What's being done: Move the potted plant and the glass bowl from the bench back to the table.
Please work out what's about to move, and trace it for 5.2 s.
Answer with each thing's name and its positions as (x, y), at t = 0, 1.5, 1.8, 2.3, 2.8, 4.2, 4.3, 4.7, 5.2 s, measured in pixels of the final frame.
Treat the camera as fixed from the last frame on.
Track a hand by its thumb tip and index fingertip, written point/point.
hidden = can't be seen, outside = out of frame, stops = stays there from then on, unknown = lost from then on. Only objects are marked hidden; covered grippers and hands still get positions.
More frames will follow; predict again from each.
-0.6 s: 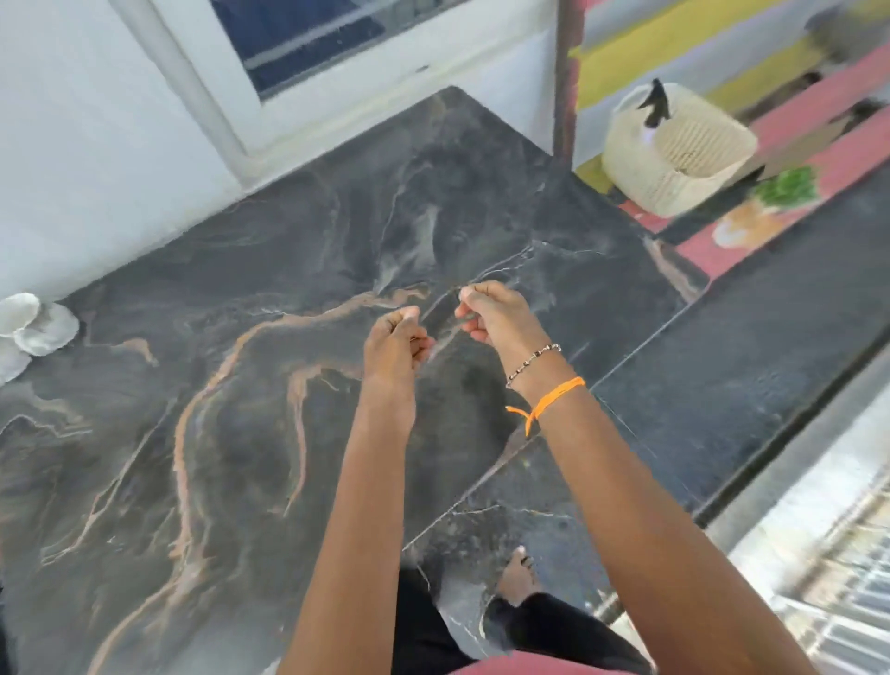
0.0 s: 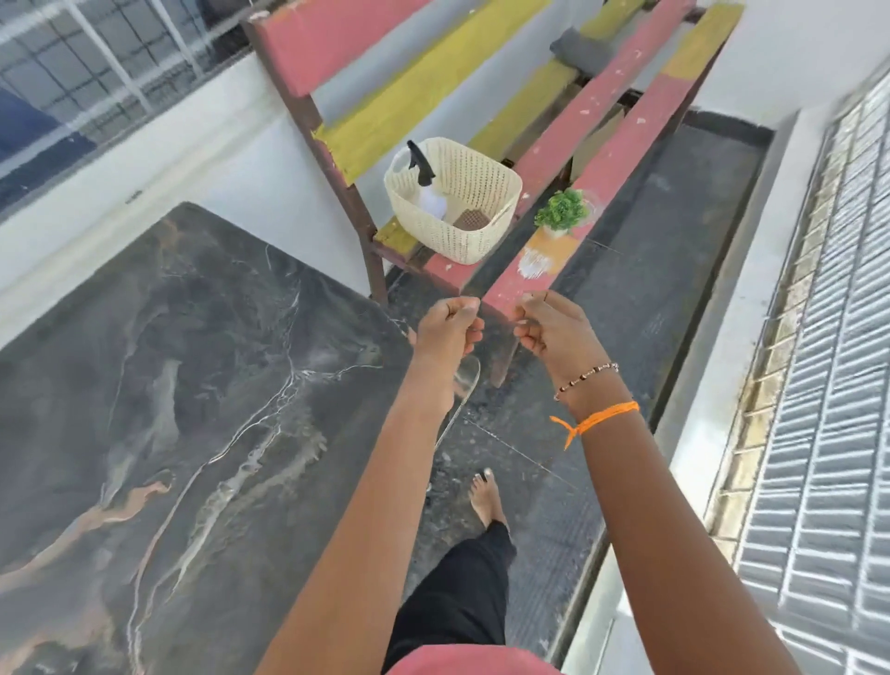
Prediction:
small green potted plant: (562, 213) (562, 213) (572, 210) (568, 203) (532, 183) (157, 257) (143, 243) (127, 227) (129, 231)
clear glass bowl: (585, 206) (585, 206) (580, 211) (578, 204) (560, 194) (216, 236) (207, 228) (194, 220) (190, 218)
left hand: (472, 305)/(478, 304) (560, 247)/(543, 243) (564, 234)/(556, 226) (563, 233)/(549, 217) (542, 219)/(529, 217) (198, 285)/(169, 280) (185, 271)/(161, 267) (163, 260)/(133, 264) (153, 267)/(141, 275)
right hand: (518, 299)/(517, 309) (602, 212)/(599, 206) (598, 213)/(598, 211) (595, 212)/(599, 206) (578, 199)/(584, 191) (238, 230)/(242, 221) (227, 222)/(231, 214) (212, 214)/(218, 211) (199, 220)/(211, 207)

